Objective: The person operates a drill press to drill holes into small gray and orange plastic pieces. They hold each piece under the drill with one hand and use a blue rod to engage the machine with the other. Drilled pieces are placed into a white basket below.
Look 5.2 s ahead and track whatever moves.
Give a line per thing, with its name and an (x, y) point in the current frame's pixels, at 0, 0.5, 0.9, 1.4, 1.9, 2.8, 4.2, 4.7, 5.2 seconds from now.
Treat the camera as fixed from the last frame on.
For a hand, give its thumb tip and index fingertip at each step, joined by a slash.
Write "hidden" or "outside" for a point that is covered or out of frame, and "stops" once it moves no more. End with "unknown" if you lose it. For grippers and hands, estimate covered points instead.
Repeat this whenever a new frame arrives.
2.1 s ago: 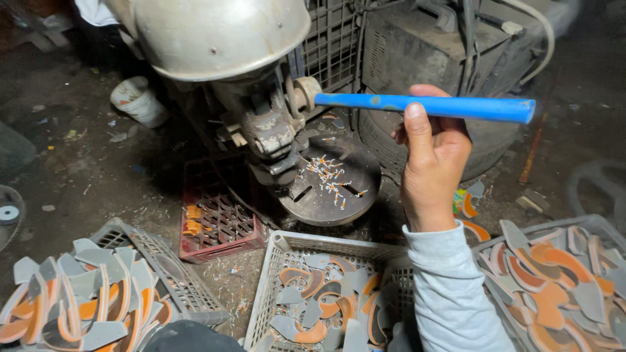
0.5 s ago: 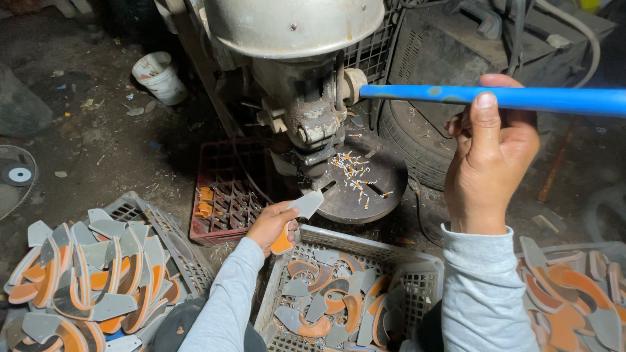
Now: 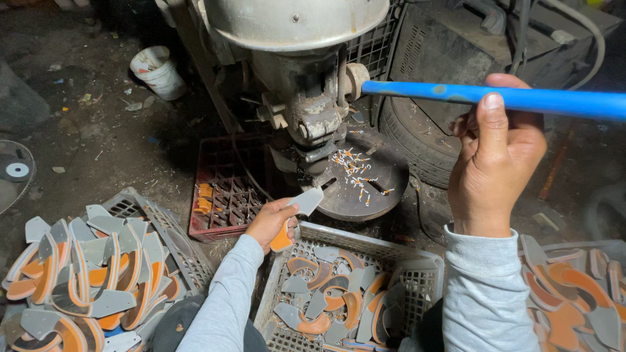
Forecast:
blue drill press lever rod: (496, 97) (465, 149) (412, 160) (504, 98) (502, 73) (500, 84) (417, 161) (516, 70) (503, 93)
curved gray and orange plastic piece: (292, 214) (292, 212) (295, 212) (298, 212) (307, 200) (306, 199) (311, 199) (306, 192) (306, 192)
left hand: (297, 208)/(304, 202) (292, 204)/(300, 209) (291, 204)/(299, 211) (294, 204)/(301, 210) (305, 197)/(312, 205) (305, 194)/(311, 205) (308, 196)/(312, 205) (301, 188)/(305, 200) (302, 188)/(306, 201)
right hand: (493, 96)/(492, 87) (487, 162)/(482, 144) (438, 190)/(433, 174) (512, 99)/(501, 90) (507, 67)/(495, 67) (507, 78)/(495, 76) (448, 184)/(442, 171) (505, 64)/(497, 59) (504, 92)/(499, 85)

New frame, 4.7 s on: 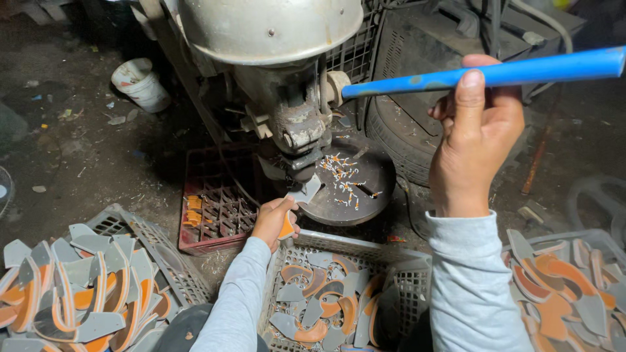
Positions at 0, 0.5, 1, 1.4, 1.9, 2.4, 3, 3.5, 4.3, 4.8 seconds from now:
blue drill press lever rod: (483, 76) (473, 98) (470, 102) (471, 116) (389, 165) (495, 77) (483, 107) (490, 115) (489, 114) (473, 86)
curved gray and orange plastic piece: (292, 201) (293, 202) (293, 202) (292, 203) (294, 200) (294, 208) (61, 285) (55, 305) stops
curved gray and orange plastic piece: (347, 320) (347, 320) (347, 320) (347, 320) (347, 320) (347, 320) (347, 320) (354, 318) (342, 276) (287, 226)
left hand: (290, 197)/(295, 208) (291, 197)/(295, 209) (292, 196)/(296, 209) (291, 196)/(296, 209) (292, 196)/(296, 207) (294, 202)/(299, 214) (74, 289)/(65, 293) (342, 321)/(349, 313) (333, 283)/(333, 281) (291, 222)/(295, 224)
right hand: (472, 71)/(465, 66) (473, 97)/(469, 91) (475, 103)/(469, 93) (477, 122)/(472, 111) (415, 195)/(412, 182) (475, 84)/(479, 67) (471, 110)/(477, 100) (470, 113)/(479, 107) (473, 115)/(479, 107) (460, 89)/(468, 79)

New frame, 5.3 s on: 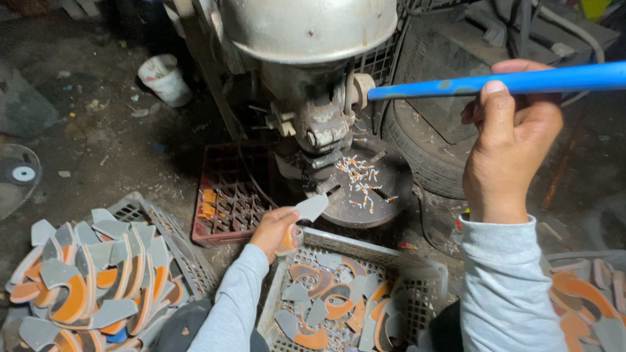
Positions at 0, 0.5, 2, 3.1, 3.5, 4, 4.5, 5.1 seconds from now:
blue drill press lever rod: (498, 84) (493, 92) (414, 168) (505, 108) (501, 83) (494, 94) (493, 100) (486, 146)
curved gray and orange plastic piece: (295, 218) (295, 218) (297, 213) (308, 209) stops
left hand: (297, 213)/(303, 213) (297, 212)/(303, 212) (296, 207)/(302, 219) (308, 202)/(316, 210) stops
right hand: (490, 85)/(497, 75) (495, 90)/(501, 82) (441, 193)/(432, 182) (514, 98)/(498, 108) (519, 71)/(500, 84) (516, 84)/(498, 94) (519, 91)/(500, 100) (508, 146)/(496, 147)

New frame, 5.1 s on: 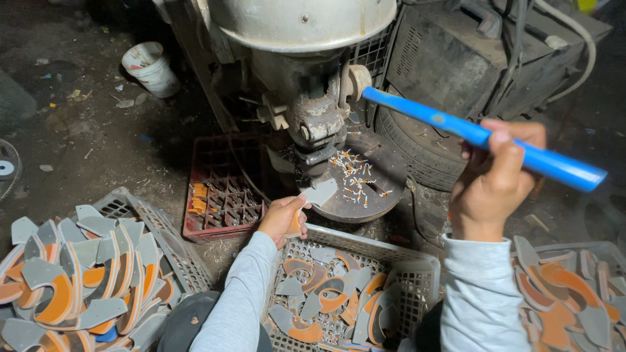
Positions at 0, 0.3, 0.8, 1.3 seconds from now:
blue drill press lever rod: (483, 137) (416, 165) (490, 123) (505, 77)
right hand: (505, 136)/(493, 137) (448, 192)/(442, 180) (503, 137)/(492, 123) (506, 79)/(504, 69)

